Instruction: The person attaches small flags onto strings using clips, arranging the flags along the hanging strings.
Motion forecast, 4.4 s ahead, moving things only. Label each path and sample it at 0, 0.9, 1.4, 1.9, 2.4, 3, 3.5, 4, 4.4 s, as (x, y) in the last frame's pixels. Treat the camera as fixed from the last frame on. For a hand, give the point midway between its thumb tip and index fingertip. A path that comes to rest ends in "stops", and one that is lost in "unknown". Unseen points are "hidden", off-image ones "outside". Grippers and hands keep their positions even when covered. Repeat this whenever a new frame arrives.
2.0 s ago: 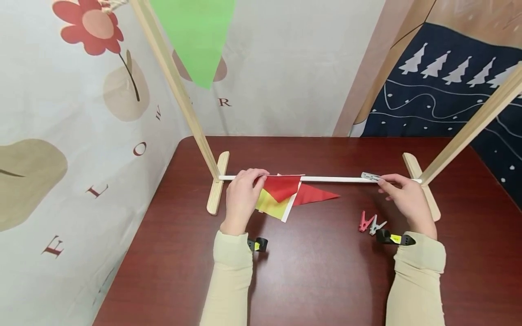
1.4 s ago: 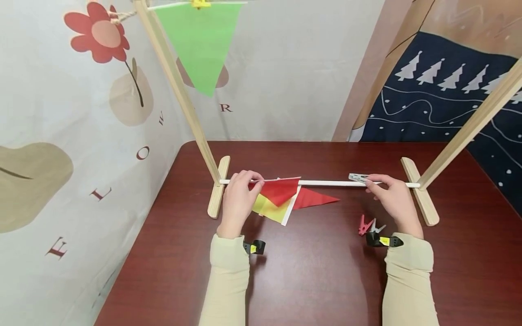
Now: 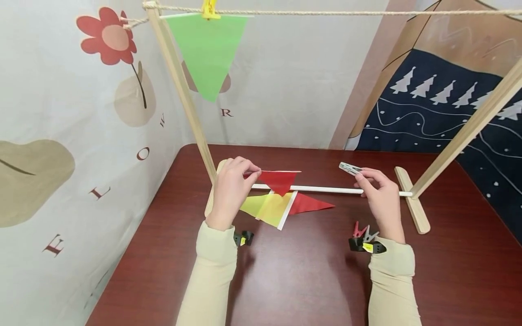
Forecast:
red triangular flag: hidden (284, 161) (283, 150) (283, 137) (283, 128) (286, 114) (289, 94) (290, 76) (291, 67)
white clothespin: (350, 169) (352, 146) (351, 132) (353, 122) (353, 106) (348, 85) (347, 60) (349, 33) (344, 17)
right hand: (352, 174) (353, 151) (353, 137) (356, 127) (354, 110) (350, 90) (349, 65) (356, 34) (351, 19)

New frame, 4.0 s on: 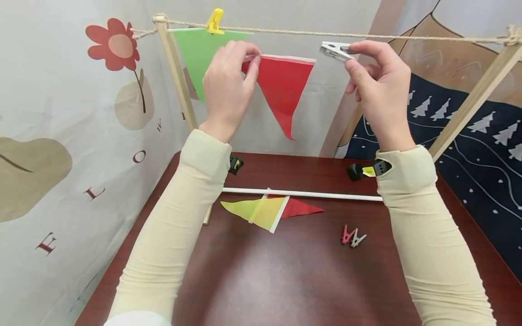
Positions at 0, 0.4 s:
white clothespin: (336, 52) (331, 38)
right hand: (342, 52) (337, 40)

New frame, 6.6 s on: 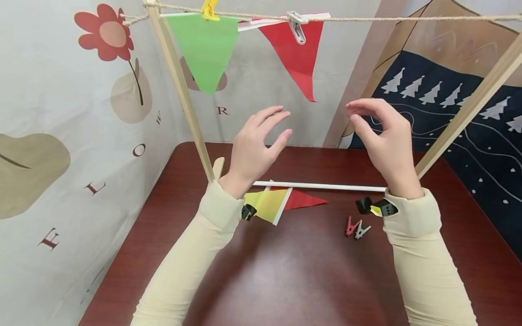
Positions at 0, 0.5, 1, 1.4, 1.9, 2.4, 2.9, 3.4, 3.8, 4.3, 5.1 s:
yellow triangular flag: (268, 204) (268, 204) (268, 204) (268, 204) (268, 204) (268, 204) (268, 204) (268, 204) (268, 204) (268, 204) (262, 191)
left hand: (282, 122) (285, 141) (275, 151) (267, 155) (260, 159) (257, 162) (258, 165) (267, 178) (266, 190) (269, 205) (270, 213)
right hand: (344, 109) (355, 133) (365, 153) (375, 164) (382, 169) (381, 170) (363, 178) (354, 190) (351, 202) (349, 204) (345, 214)

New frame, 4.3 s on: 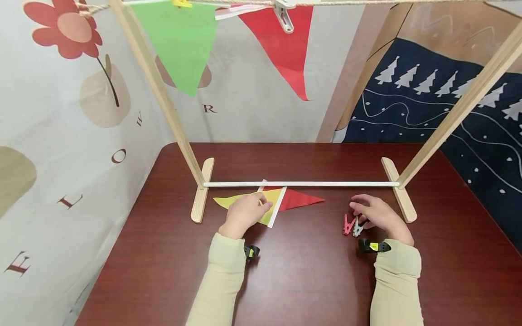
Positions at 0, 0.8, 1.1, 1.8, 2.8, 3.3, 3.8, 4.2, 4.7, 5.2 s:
yellow triangular flag: (270, 204) (252, 200) (254, 202) (253, 203) (254, 201) (254, 199) (252, 196) (249, 196) (246, 197) (246, 199)
red clothespin: (347, 225) (347, 225) (346, 227) (338, 220) (334, 216) (333, 216) (333, 216) (334, 215) (333, 208) (335, 204)
left hand: (262, 207) (264, 216) (265, 219) (266, 221) (263, 221) (262, 219) (261, 222) (259, 216) stops
right hand: (345, 202) (341, 213) (336, 214) (331, 209) (326, 205) (325, 205) (322, 207) (324, 207) (327, 205) (330, 201)

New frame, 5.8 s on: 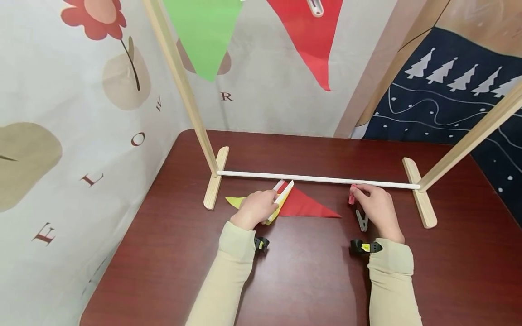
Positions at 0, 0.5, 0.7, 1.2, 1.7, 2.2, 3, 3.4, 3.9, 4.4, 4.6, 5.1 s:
yellow triangular flag: (275, 206) (277, 205) (277, 205) (276, 199) (279, 197) (277, 191) (280, 179) (284, 181) (286, 182) (287, 180) (289, 185) (289, 186)
red clothespin: (352, 195) (355, 195) (354, 194) (353, 193) (353, 197) (351, 196) (357, 186) (358, 180) (360, 178) (365, 175) (369, 173) (370, 171)
left hand: (270, 205) (267, 207) (266, 207) (266, 204) (267, 198) (264, 192) (264, 182) (266, 180) (266, 180) (266, 180) (270, 179) (274, 179)
right hand: (347, 187) (350, 189) (351, 190) (353, 189) (353, 195) (353, 197) (358, 186) (359, 182) (360, 181) (366, 177) (369, 176) (371, 174)

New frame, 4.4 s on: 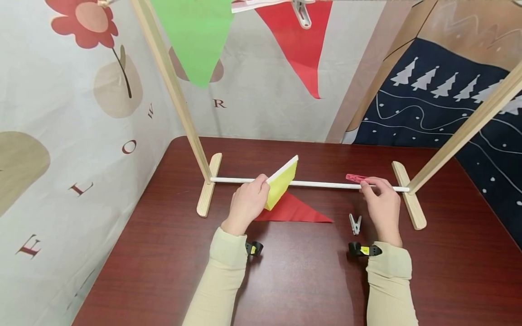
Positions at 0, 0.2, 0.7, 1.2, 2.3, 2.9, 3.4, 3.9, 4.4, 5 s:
yellow triangular flag: (280, 185) (282, 190) (282, 191) (282, 191) (283, 193) (290, 184) (296, 179) (310, 164) (317, 154) (321, 135)
red clothespin: (356, 178) (359, 176) (360, 174) (359, 173) (352, 165) (368, 160) (375, 144) (385, 129) (385, 117) (372, 106)
left hand: (259, 185) (263, 184) (267, 184) (266, 183) (270, 188) (275, 180) (280, 171) (290, 154) (300, 136) (305, 120)
right hand: (357, 181) (360, 179) (361, 177) (360, 176) (353, 170) (367, 165) (376, 150) (386, 134) (385, 121) (375, 111)

